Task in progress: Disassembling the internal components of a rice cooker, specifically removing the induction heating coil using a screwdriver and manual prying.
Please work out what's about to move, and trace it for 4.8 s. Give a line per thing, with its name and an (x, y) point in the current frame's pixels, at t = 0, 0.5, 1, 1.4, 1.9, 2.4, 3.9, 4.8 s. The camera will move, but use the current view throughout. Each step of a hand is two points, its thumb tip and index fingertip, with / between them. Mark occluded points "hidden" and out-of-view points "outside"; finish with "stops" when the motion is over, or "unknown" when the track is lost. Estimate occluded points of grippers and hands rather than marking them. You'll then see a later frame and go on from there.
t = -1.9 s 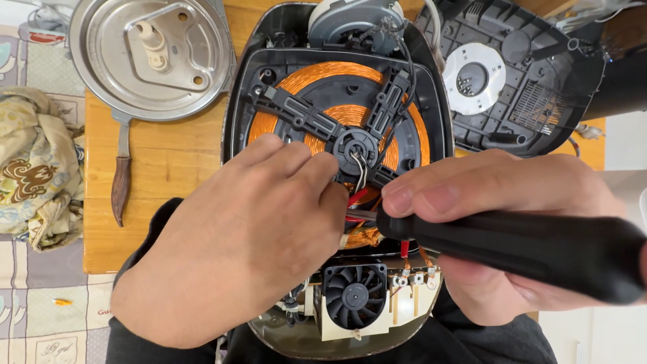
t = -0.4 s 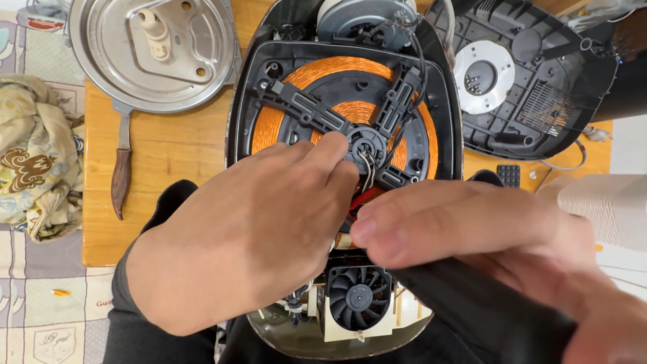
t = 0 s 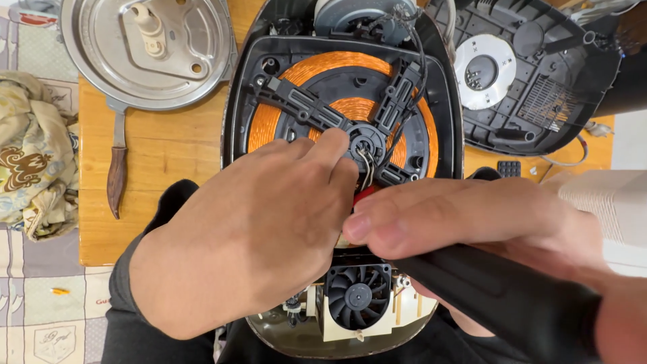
black-handled screwdriver: (475, 286) (481, 264) (485, 277) (489, 272) (483, 283) (492, 285) (516, 280) (534, 270)
left hand: (328, 224)/(315, 228) (339, 219)/(318, 221) (336, 225)/(315, 222) (331, 223)/(318, 224) (335, 230)/(314, 224) (330, 221)/(317, 225) (324, 211)/(309, 231) (309, 207)/(311, 218)
right hand: (407, 293)/(375, 236) (418, 270)/(391, 212) (407, 241)/(383, 187) (439, 258)/(395, 206) (509, 305)/(412, 215) (435, 299)/(425, 223) (481, 268)/(431, 230) unknown

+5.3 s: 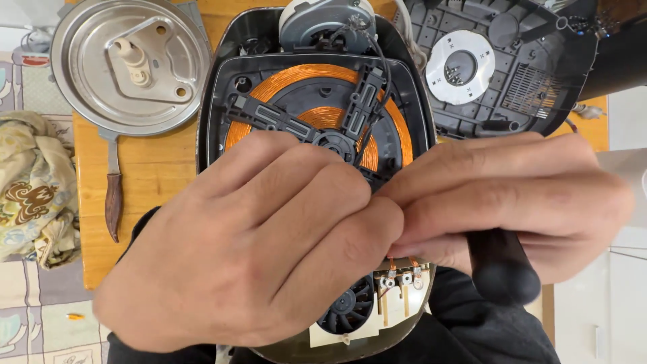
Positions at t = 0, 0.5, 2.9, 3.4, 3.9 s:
black-handled screwdriver: (492, 253) (553, 134) hidden hidden (477, 240)
left hand: (372, 219)/(370, 216) (381, 203)/(373, 206) (373, 234)/(372, 228) (369, 245)/(381, 225) (364, 247)/(384, 224)
right hand: (421, 253)/(396, 221) (458, 134)/(445, 125) unknown

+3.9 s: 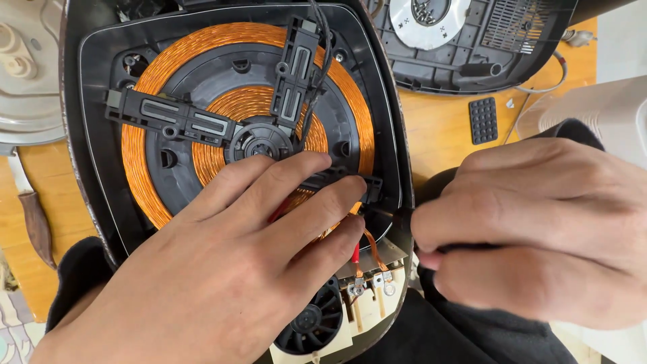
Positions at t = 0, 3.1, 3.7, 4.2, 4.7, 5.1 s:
black-handled screwdriver: (455, 246) hidden hidden hidden (454, 248) (444, 281)
left hand: (322, 258)/(345, 224) (318, 256)/(338, 222) (319, 252)/(338, 221) (321, 252)/(338, 221) (324, 258)/(342, 227) (346, 248)/(361, 215)

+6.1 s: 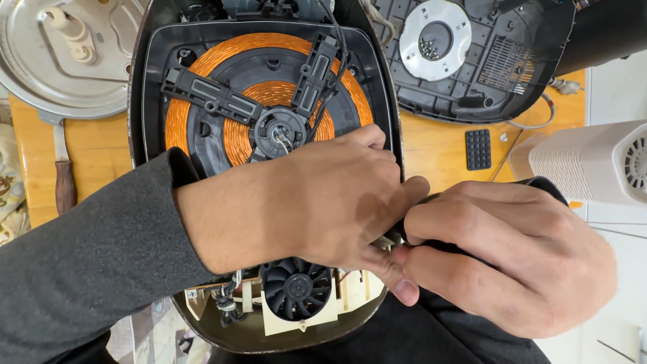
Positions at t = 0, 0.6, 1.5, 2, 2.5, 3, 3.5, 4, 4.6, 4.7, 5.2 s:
black-handled screwdriver: (437, 246) (439, 256) (429, 267) (426, 265) (434, 255) (428, 264) (431, 280) (428, 269) (437, 277) (436, 274) (438, 280)
left hand: (414, 307)/(387, 213) (413, 311)/(388, 218) (406, 291)/(391, 222) (415, 284)/(388, 226) (406, 316)/(387, 222) (414, 285)/(385, 226) (415, 282)/(384, 226) (410, 288)/(386, 223) (407, 280)/(383, 223) (405, 281)/(384, 219) (413, 285)/(393, 215)
right hand: (415, 272)/(421, 260) (426, 277)/(430, 274) (405, 282)/(392, 270) (401, 273)/(398, 265) (407, 275)/(413, 269) (399, 278)/(398, 269) (398, 278)/(405, 279) (392, 280)/(414, 279) (401, 282)/(422, 277) (393, 282)/(416, 276) (398, 280)/(410, 275)

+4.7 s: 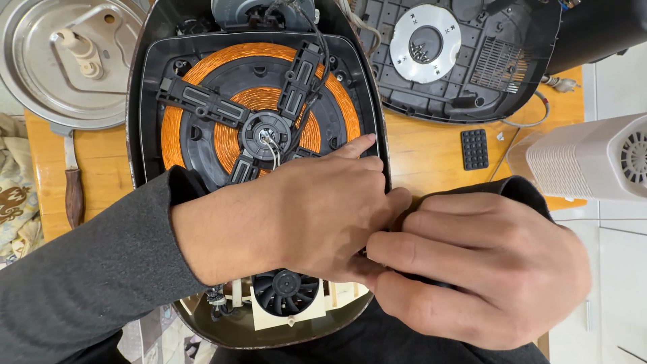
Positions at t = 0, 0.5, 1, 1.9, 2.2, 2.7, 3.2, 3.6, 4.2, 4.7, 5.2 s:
black-handled screwdriver: (414, 276) (416, 282) (416, 275) (420, 284) (421, 277) (421, 277) (425, 291) (425, 278) (423, 277) (425, 276) (430, 288)
left hand: (395, 285)/(374, 224) (401, 289)/(383, 220) (403, 312)/(379, 221) (399, 291)/(373, 223) (401, 314)/(373, 226) (403, 308)/(372, 225) (395, 290)/(384, 215) (400, 298)/(380, 219) (402, 309)/(372, 227) (401, 312)/(367, 228) (394, 291)/(372, 216)
right hand: (374, 285)/(397, 279) (379, 282)/(391, 277) (387, 284)/(403, 277) (375, 283)/(400, 283) (384, 290)/(400, 280) (379, 290)/(403, 283) (381, 285)/(412, 291) (386, 286)/(398, 276) (399, 292)/(407, 280) (397, 293)/(392, 271) (383, 289)/(396, 280)

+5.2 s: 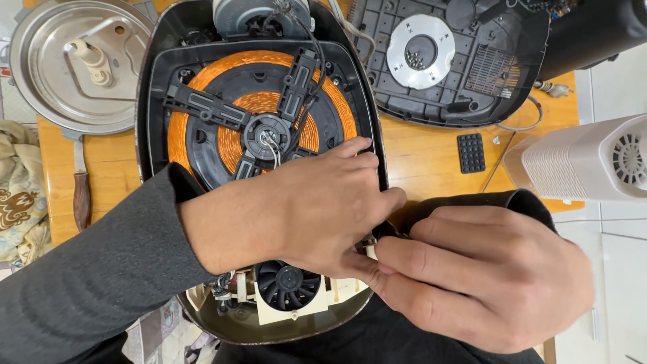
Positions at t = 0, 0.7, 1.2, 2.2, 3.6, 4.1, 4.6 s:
black-handled screwdriver: (423, 278) (420, 270) (419, 276) (420, 289) (467, 293) (504, 200) (549, 88)
left hand: (391, 287)/(369, 215) (395, 294)/(372, 216) (393, 320)/(367, 231) (393, 315)/(373, 224) (402, 317)/(397, 203) (338, 166)/(398, 170) (256, 161)/(284, 151)
right hand: (378, 279)/(390, 271) (380, 279)/(393, 270) (388, 285)/(403, 277) (373, 302)/(400, 291) (451, 302)/(450, 302) unknown

